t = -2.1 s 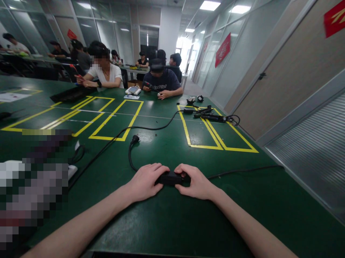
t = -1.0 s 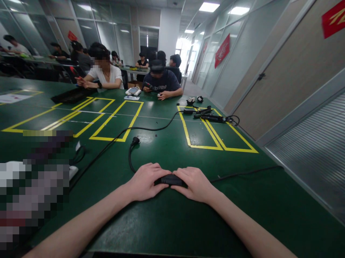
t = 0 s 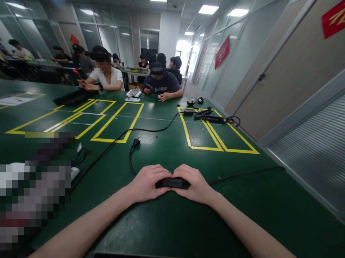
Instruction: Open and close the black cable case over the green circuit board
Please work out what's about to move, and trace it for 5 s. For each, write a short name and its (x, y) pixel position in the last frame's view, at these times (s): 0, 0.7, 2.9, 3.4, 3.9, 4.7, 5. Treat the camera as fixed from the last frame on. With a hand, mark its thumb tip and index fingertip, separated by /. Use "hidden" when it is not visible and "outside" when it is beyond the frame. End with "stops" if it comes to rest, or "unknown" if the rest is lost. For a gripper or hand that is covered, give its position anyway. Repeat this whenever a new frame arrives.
power cable with green circuit board: (172, 183) (175, 180) (252, 146) (248, 150) (245, 153) hidden hidden
black case lid: (172, 181) (176, 178) (252, 144) (248, 147) (244, 150) hidden hidden
black case base: (172, 186) (174, 184) (250, 149) (245, 153) (241, 156) hidden hidden
left hand: (171, 187)/(173, 179) (170, 185)/(175, 179) (168, 185)/(176, 177) (169, 186)/(175, 182) (170, 188)/(173, 186) stops
right hand: (173, 186)/(172, 181) (176, 182)/(174, 176) (242, 146)/(249, 144) unknown

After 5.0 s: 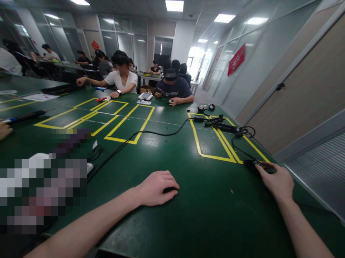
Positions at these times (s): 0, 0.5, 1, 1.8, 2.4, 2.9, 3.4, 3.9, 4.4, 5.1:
power cable with green circuit board: hidden (228, 164) (174, 192) (175, 188) (174, 184) (174, 185) (173, 179) (177, 196) (174, 189) (174, 187)
black case base: hidden (220, 163) (174, 197) (175, 204) (182, 193) stops
left hand: (177, 193)/(180, 193) (176, 191)/(179, 190) (172, 202)/(168, 189) (171, 189)/(172, 181) (168, 181)/(169, 180) (167, 182)/(170, 179) (167, 178)/(167, 175) (160, 193)/(159, 195) (159, 187)/(158, 190) (159, 186)/(157, 188)

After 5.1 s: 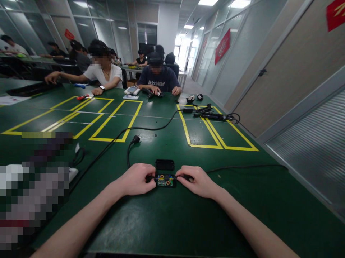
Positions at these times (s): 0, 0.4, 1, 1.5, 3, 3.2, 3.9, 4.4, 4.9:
black case lid: (165, 164) (165, 164) (165, 164) (165, 164) (167, 168) (166, 168) (166, 178) stops
left hand: (151, 181)/(149, 183) (151, 181)/(150, 182) (152, 180)/(153, 183) (157, 175)/(159, 177) (158, 172)/(157, 174) (158, 172)/(154, 172) (151, 168)/(154, 170) (161, 189)/(163, 176) (162, 188)/(166, 176)
right hand: (177, 179)/(176, 181) (176, 185)/(177, 183) (176, 185)/(178, 183) (178, 181)/(176, 179) (175, 173)/(170, 163) (175, 173)/(170, 163) (179, 179)/(170, 176) (174, 186)/(172, 180) (175, 186)/(173, 179)

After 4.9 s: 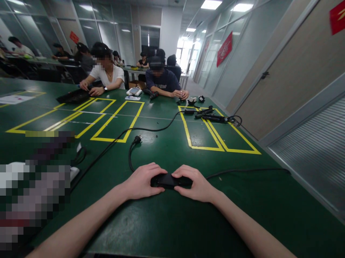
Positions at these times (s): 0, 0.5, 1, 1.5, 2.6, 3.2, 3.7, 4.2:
left hand: (162, 190)/(167, 177) (163, 189)/(168, 177) (166, 189)/(164, 186) (168, 185)/(166, 180) (169, 180)/(163, 185) (171, 182)/(165, 178) (171, 185)/(163, 181) (169, 178)/(164, 182)
right hand: (176, 188)/(174, 181) (174, 190)/(169, 179) (170, 191)/(170, 183) (170, 187)/(167, 177) (173, 190)/(169, 185) (170, 191)/(166, 177) (171, 182)/(166, 179) (170, 191)/(163, 176)

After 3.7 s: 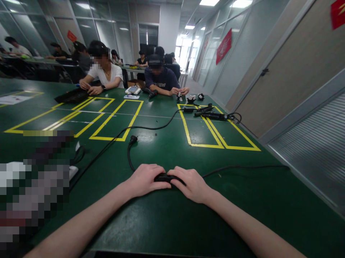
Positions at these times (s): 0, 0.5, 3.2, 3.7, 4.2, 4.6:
power cable with green circuit board: (169, 179) (171, 182) (238, 148) (242, 147) (233, 150) (174, 182)
black case base: (171, 183) (170, 186) (236, 152) (233, 148) (225, 150) (170, 189)
left hand: (171, 182)/(163, 179) (169, 175)/(164, 180) (169, 180)/(171, 179) (168, 181)/(169, 182) (169, 181)/(169, 183) (168, 191)/(173, 172)
right hand: (171, 180)/(166, 177) (170, 189)/(163, 174) (241, 146)/(247, 146) (236, 148)/(240, 146) (228, 151)/(231, 150) (176, 183)/(172, 177)

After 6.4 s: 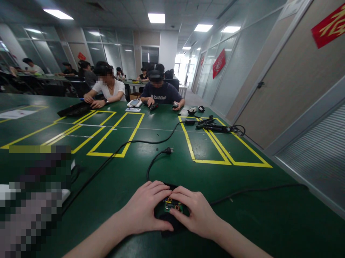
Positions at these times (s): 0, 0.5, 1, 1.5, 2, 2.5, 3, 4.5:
power cable with green circuit board: (173, 206) (173, 207) (173, 195) (171, 193) (172, 193) (175, 206) (175, 202) (173, 200)
black case base: (175, 224) (174, 211) stops
left hand: (175, 233)/(175, 196) (170, 215)/(170, 201) (162, 195)/(166, 191) (163, 194)/(161, 194) (162, 193)/(160, 195) (166, 206)/(161, 207) (163, 201)/(164, 202) (164, 199)/(166, 189)
right hand: (171, 210)/(167, 203) (171, 221)/(166, 204) (174, 202)/(172, 193) (178, 193)/(176, 185) (188, 187)/(197, 199) (190, 194)/(203, 207) (185, 199)/(192, 208) (183, 193)/(174, 184)

